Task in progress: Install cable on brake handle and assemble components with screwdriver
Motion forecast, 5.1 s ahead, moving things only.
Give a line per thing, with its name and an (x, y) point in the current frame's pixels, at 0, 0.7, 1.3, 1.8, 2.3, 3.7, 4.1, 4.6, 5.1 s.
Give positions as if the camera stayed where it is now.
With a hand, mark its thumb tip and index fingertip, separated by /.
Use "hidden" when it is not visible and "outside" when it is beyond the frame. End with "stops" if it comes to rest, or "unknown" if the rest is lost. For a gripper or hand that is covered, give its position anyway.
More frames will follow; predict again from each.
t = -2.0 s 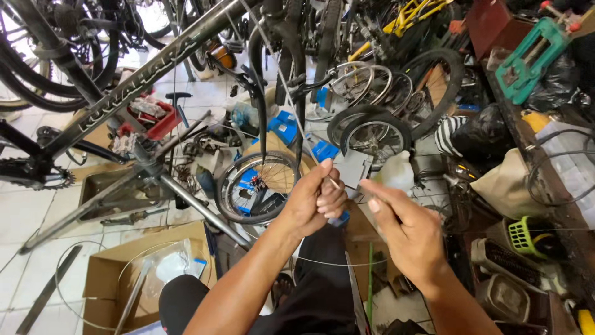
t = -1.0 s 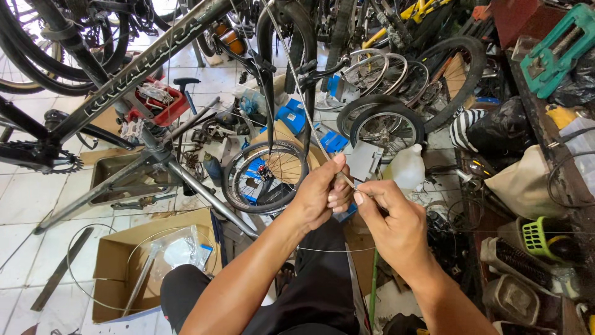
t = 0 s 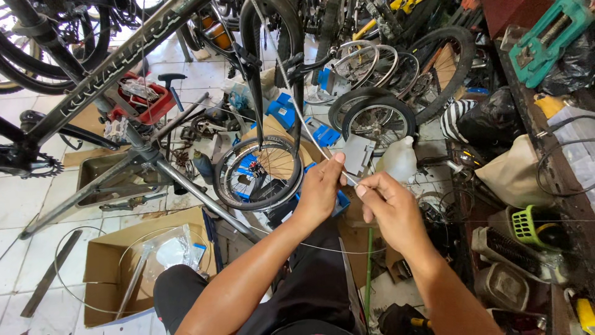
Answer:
silver brake cable housing: (294, 100) (301, 96) (295, 105) (287, 118) (282, 120) (287, 115) (286, 113) (288, 113) (281, 114)
thin steel inner brake cable: (325, 249) (325, 246) (202, 209) (233, 186) (226, 202) (318, 258) (318, 258) (320, 257) (323, 256)
left hand: (340, 154)/(346, 183) (342, 156)/(346, 188) (324, 194)/(327, 197) (309, 199)/(306, 204) (301, 199)/(299, 209) (328, 163)/(333, 197) (330, 162)/(337, 194) (332, 161)/(341, 193) (334, 166)/(346, 193)
right hand: (363, 188)/(356, 190) (380, 212)/(370, 202) (340, 190)/(343, 185) (336, 193)/(339, 211) (325, 196)/(324, 194) (353, 196)/(350, 190) (352, 195)/(348, 189) (354, 193)/(351, 189) (358, 191)/(354, 189)

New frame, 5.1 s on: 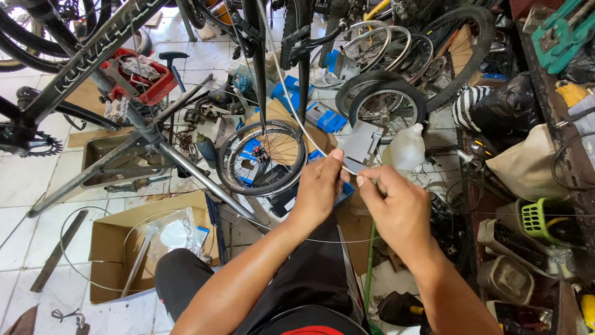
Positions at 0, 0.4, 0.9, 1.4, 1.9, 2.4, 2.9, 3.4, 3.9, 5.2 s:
silver brake cable housing: (285, 93) (293, 96) (307, 96) hidden hidden hidden hidden hidden hidden hidden
thin steel inner brake cable: (325, 242) (326, 248) (316, 233) hidden hidden hidden hidden hidden hidden hidden
left hand: (340, 150)/(351, 178) (344, 157)/(354, 180) (339, 159)/(338, 181) (255, 243)/(256, 239) (140, 270)/(133, 261) outside outside outside outside unknown
right hand: (363, 177)/(360, 175) (365, 180)/(359, 180) (350, 186)/(351, 183) (250, 222)/(254, 221) (155, 243)/(162, 237) outside outside outside outside unknown

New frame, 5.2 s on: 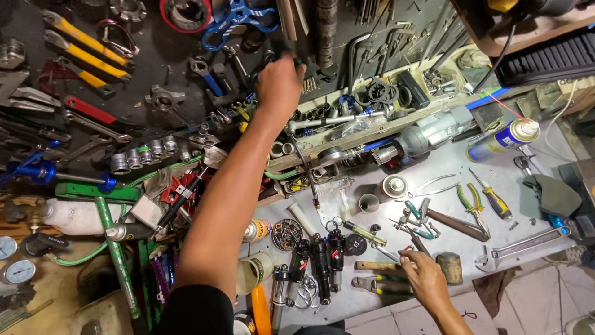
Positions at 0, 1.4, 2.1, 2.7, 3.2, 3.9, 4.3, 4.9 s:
green-handled screwdriver: (297, 63) hidden (256, 75) (364, 227) outside outside outside outside
left hand: (303, 67)/(295, 67) (248, 79)/(256, 66) (257, 79)/(255, 71) (346, 217)/(348, 212) outside outside outside outside
right hand: (403, 259)/(399, 255) (402, 258)/(399, 255) (411, 264)/(408, 261) (392, 285)/(391, 262) outside outside outside outside

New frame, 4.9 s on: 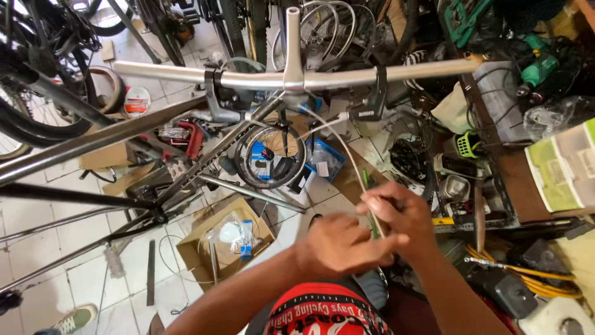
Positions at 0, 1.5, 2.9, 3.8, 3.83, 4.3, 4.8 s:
silver brake cable housing: (348, 152) (324, 131) (323, 132) (326, 136) (325, 136) (325, 138) (323, 141)
green-handled screwdriver: (377, 223) (438, 238) (435, 218) (435, 220) (435, 220) (437, 220) (425, 222)
left hand: (387, 258)/(397, 239) (369, 200)/(353, 193) (373, 203)/(360, 198) (378, 202)/(368, 194) stops
right hand: (371, 203)/(366, 200) (379, 217)/(382, 208) (384, 204)/(384, 202) (388, 204)/(389, 200) (389, 204)/(389, 200) (388, 204)/(388, 199) (381, 206)/(383, 200)

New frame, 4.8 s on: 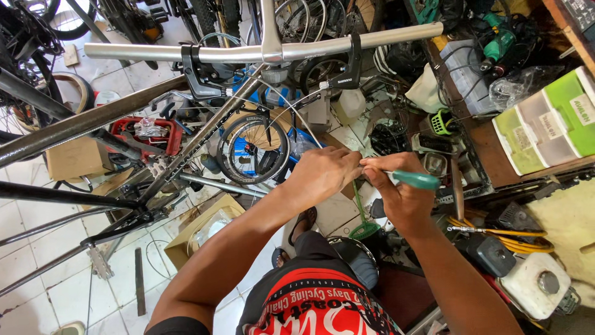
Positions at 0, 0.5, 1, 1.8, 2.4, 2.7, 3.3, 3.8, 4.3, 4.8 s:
silver brake cable housing: (305, 124) (300, 129) (304, 130) (323, 126) (322, 127) (331, 128) (314, 133) (331, 142) (346, 159) (354, 157)
green-handled screwdriver: (409, 178) (401, 165) (399, 182) (408, 184) (398, 198) (393, 201) (339, 185) (387, 183) (400, 270) outside
left hand: (362, 168)/(354, 165) (362, 172)/(353, 167) (367, 178)/(352, 174) (386, 171)/(371, 171) (361, 179)/(359, 182) (359, 194)/(357, 192) (299, 198)/(314, 209) (350, 193)/(353, 209) (359, 178)/(361, 194) (368, 173)/(362, 184)
right hand: (367, 168)/(369, 162) (374, 177)/(390, 141) (423, 178)/(406, 182) (411, 191)/(412, 197) (404, 206)/(408, 206) (393, 190)/(396, 192) (327, 185)/(324, 182) (384, 174)/(375, 173) (400, 274)/(397, 274) outside

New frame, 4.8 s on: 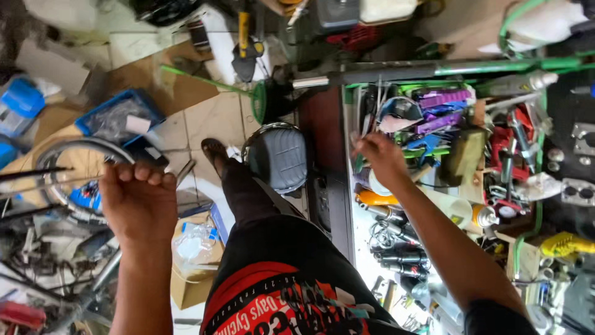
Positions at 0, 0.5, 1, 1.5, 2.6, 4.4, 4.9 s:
silver brake cable housing: (60, 183) (67, 191) outside outside outside hidden hidden
left hand: (110, 162)/(128, 178) (116, 186)/(141, 191) (77, 292)/(69, 282) outside (148, 234)/(152, 231) (101, 120)/(98, 116) (30, 94)/(42, 94)
right hand: (360, 144)/(357, 149) (267, 173)/(267, 169) (24, 317)/(13, 322) (64, 300)/(62, 304) (131, 239)/(127, 232) unknown

